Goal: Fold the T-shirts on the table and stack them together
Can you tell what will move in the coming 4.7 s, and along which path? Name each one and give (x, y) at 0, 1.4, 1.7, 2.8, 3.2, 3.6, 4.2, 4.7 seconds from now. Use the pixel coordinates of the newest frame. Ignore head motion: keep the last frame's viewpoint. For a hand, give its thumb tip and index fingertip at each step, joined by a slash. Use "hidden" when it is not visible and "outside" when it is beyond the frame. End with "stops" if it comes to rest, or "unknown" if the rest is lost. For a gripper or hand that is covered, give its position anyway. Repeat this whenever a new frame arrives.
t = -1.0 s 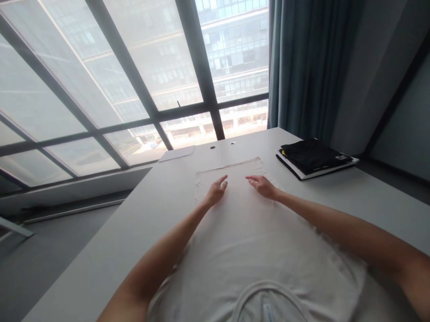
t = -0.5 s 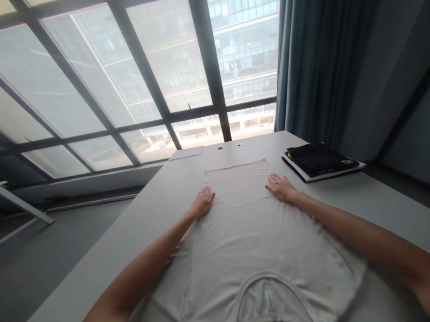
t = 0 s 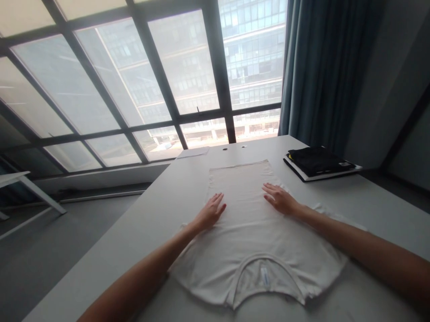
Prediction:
left hand: (227, 207)/(225, 197) (267, 275)/(275, 252) (267, 278)/(278, 255) unknown
right hand: (265, 198)/(260, 190) (284, 245)/(271, 226) (285, 253)/(272, 231) (275, 199)/(277, 189) (272, 200)/(275, 189) (284, 209)/(283, 196) (288, 237)/(278, 217) (286, 245)/(274, 224)

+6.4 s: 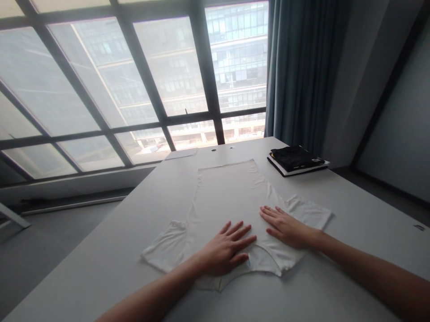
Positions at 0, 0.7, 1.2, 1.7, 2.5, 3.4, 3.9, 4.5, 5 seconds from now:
right hand: (266, 230)/(257, 213) (273, 218)/(270, 201) (291, 199)/(291, 192) (311, 200)/(313, 197) (313, 205)/(311, 204) (294, 193)/(288, 193) (284, 197)/(278, 197) (291, 193)/(283, 188) (283, 200)/(276, 197)

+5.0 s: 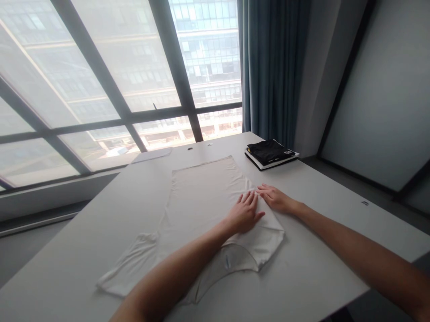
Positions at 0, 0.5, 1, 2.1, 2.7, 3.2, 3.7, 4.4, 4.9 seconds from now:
left hand: (265, 214)/(260, 196) (259, 209)/(257, 194) (253, 202)/(253, 189) (255, 207)/(257, 193) (256, 208)/(256, 194) (260, 206)/(265, 199) (289, 270)/(298, 236) (289, 272)/(298, 237) (260, 211)/(261, 198)
right hand: (260, 194)/(253, 193) (259, 201)/(253, 191) (258, 202)/(255, 187) (256, 212)/(252, 195) (257, 212)/(253, 195) (262, 195)/(256, 186) (260, 198)/(253, 190) stops

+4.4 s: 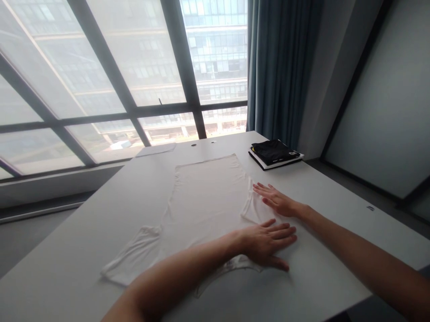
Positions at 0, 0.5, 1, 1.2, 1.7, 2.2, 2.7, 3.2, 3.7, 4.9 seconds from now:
left hand: (291, 272)/(300, 238) (263, 210)/(264, 198) (240, 199)/(244, 186) (206, 205)/(211, 194) (123, 251)/(121, 245) (119, 264)/(110, 275) (116, 263)/(107, 268) (172, 227)/(173, 217) (159, 229)/(164, 221) (179, 267)/(186, 240)
right hand: (260, 199)/(251, 189) (262, 198)/(253, 189) (258, 195)/(249, 186) (244, 209)/(234, 199) (171, 249)/(159, 245) (152, 271)/(139, 259) (152, 243)/(142, 243) (158, 213)/(163, 221) (176, 227)/(174, 211) (171, 229)/(156, 230)

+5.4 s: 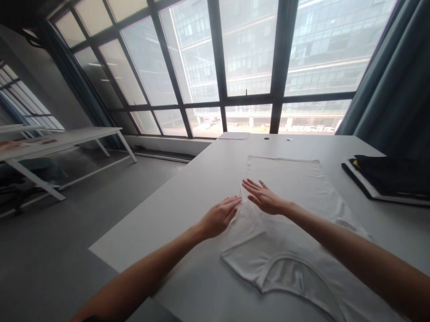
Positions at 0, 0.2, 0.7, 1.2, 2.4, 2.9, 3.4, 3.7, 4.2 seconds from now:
left hand: (239, 212)/(247, 202) (247, 213)/(252, 200) (253, 211)/(259, 199) (244, 194)/(247, 193) (239, 203)/(237, 203) (253, 216)/(255, 204) (262, 227)/(264, 209) (261, 236)/(273, 223) (256, 225)/(265, 211)
right hand: (247, 198)/(240, 186) (259, 193)/(252, 183) (320, 198)/(309, 183) (387, 224)/(371, 203) (267, 227)/(269, 230) (291, 223)/(286, 225) (340, 228)/(332, 224) (349, 230)/(339, 223) (361, 225)/(345, 216)

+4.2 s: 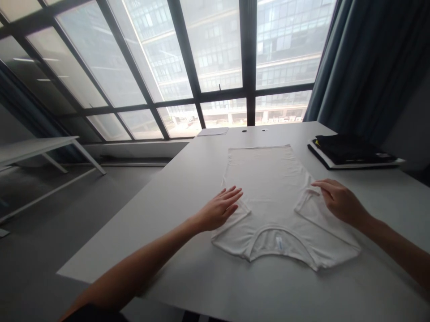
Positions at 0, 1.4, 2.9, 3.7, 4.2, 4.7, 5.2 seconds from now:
left hand: (239, 207)/(246, 194) (226, 187)/(225, 190) (236, 202)/(237, 190) (243, 213)/(247, 196) unknown
right hand: (321, 190)/(310, 186) (336, 184)/(322, 179) (305, 196)/(300, 185) (296, 208)/(290, 194) stops

